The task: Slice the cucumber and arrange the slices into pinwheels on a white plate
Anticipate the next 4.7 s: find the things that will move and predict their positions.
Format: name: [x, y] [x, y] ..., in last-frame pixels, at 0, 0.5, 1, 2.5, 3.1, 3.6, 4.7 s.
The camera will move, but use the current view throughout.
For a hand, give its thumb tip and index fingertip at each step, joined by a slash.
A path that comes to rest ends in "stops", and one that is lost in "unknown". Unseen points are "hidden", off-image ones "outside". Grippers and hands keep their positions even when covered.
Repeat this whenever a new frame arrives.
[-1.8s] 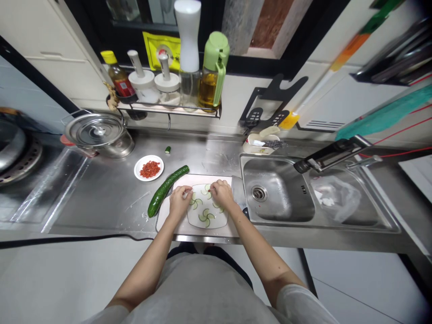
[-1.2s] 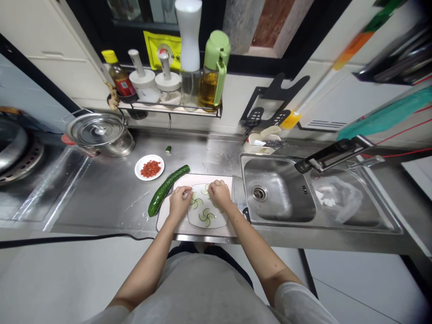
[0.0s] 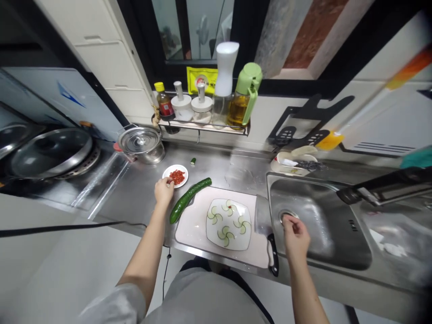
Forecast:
left hand: [172, 182]/[172, 180] [176, 178]/[175, 178] [177, 180]/[176, 181] [198, 180]/[197, 179] [242, 219]/[239, 216] [231, 220]/[231, 216] [239, 222]/[238, 223]
right hand: [284, 218]/[285, 218] [280, 218]/[281, 217] [276, 219]/[277, 218] [258, 214]/[256, 213] [243, 220]/[241, 221] [250, 225]/[248, 226] [244, 225]/[243, 228]

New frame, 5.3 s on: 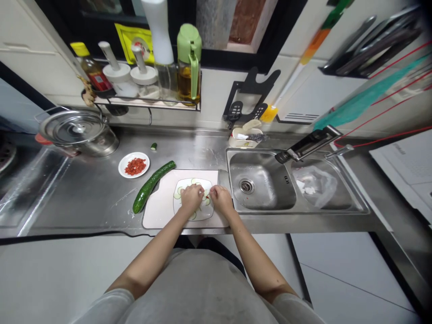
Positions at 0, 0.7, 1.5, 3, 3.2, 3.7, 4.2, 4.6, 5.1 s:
left hand: [202, 193]/[202, 193] [174, 196]/[174, 195] [157, 194]/[157, 193] [149, 190]/[149, 189] [148, 190]/[148, 189] [129, 177]/[129, 175] [129, 168]/[130, 167] [131, 167]/[132, 168] [136, 158]/[135, 163]
right hand: [211, 192]/[210, 193] [210, 195]/[210, 196] [208, 195]/[208, 196] [208, 193]/[208, 196] [211, 192]/[210, 194] [220, 189]/[220, 191] stops

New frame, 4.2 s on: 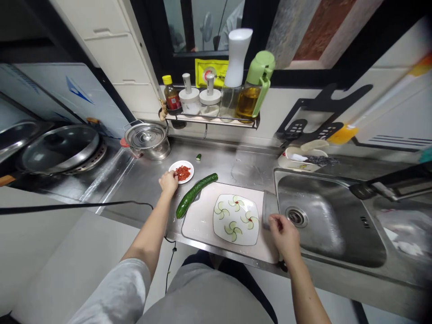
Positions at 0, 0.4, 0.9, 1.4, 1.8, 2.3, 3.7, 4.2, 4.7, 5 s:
red chili piece: hidden hidden hidden [217, 193] [231, 216] [232, 222] hidden hidden hidden hidden
left hand: [176, 176]/[177, 175] [178, 175]/[178, 176] [185, 168]/[183, 172] [214, 193]/[213, 194] [226, 214]/[226, 216] [230, 219]/[229, 222] [230, 229]/[230, 230] stops
right hand: [271, 218]/[269, 219] [272, 220]/[270, 221] [269, 218]/[267, 220] [244, 210]/[242, 210] [235, 217]/[233, 216] [235, 223]/[234, 226] [235, 230]/[235, 232] stops

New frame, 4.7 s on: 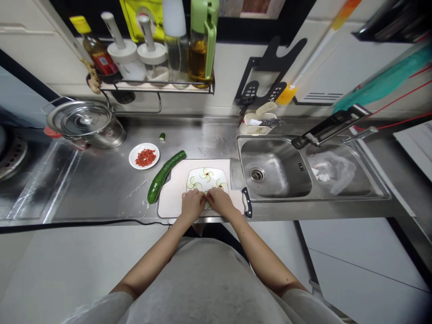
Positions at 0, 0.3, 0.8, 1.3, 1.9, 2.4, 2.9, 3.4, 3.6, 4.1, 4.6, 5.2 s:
red chili piece: hidden hidden hidden hidden hidden hidden hidden [183, 161] [201, 181] [204, 201] [202, 202] [198, 182]
left hand: [204, 198]/[205, 199] [205, 198]/[204, 199] [204, 197]/[204, 198] [179, 181]/[179, 182] [144, 164]/[144, 164] [141, 151]/[143, 151] [142, 149]/[143, 151] [183, 161]/[182, 162] [202, 180]/[200, 181] [204, 201]/[203, 202] [202, 203]/[202, 204] [184, 188]/[185, 187]
right hand: [209, 195]/[209, 198] [209, 195]/[209, 198] [212, 193]/[211, 196] [220, 188]/[220, 191] [221, 183]/[222, 187] [224, 182]/[224, 185] [224, 182]/[224, 185] [214, 180]/[214, 183] [209, 185]/[208, 185] [206, 202]/[203, 203] [205, 202]/[203, 204] [202, 182]/[201, 185]

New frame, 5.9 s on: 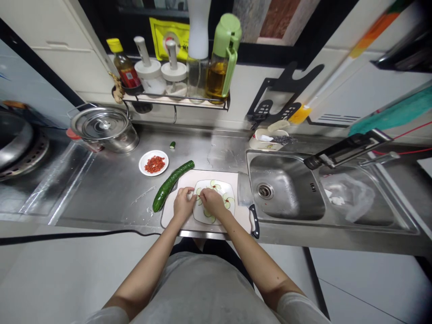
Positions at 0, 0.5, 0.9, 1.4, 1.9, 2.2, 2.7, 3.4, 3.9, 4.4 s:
red chili piece: [226, 200] [226, 200] [226, 200] [226, 200] [226, 200] [227, 201] [227, 200] [236, 203] stops
red chili piece: [213, 212] [213, 212] [213, 212] [213, 212] [213, 212] [214, 214] [214, 213] [217, 219] stops
left hand: [194, 195]/[194, 191] [197, 195]/[196, 189] [197, 195]/[196, 190] [197, 194]/[196, 189] [187, 205]/[185, 199] [195, 210]/[193, 205] [197, 212]/[194, 205] [192, 219]/[189, 207] stops
right hand: [202, 194]/[202, 197] [203, 194]/[202, 197] [203, 194]/[202, 196] [204, 193]/[203, 195] [239, 207]/[237, 204] [234, 211]/[234, 208] [234, 211]/[235, 210] [243, 215]/[245, 214] stops

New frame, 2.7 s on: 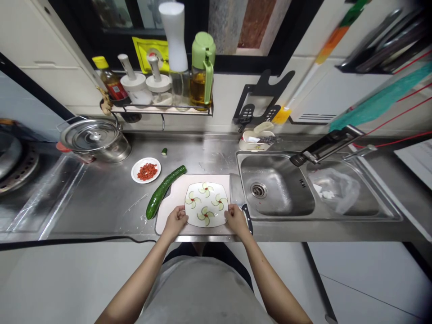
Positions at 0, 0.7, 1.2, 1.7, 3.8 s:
left hand: [190, 215]/[187, 209] [183, 223]/[180, 211] [184, 223]/[181, 212] [185, 222]/[181, 213] [220, 233]/[222, 229]

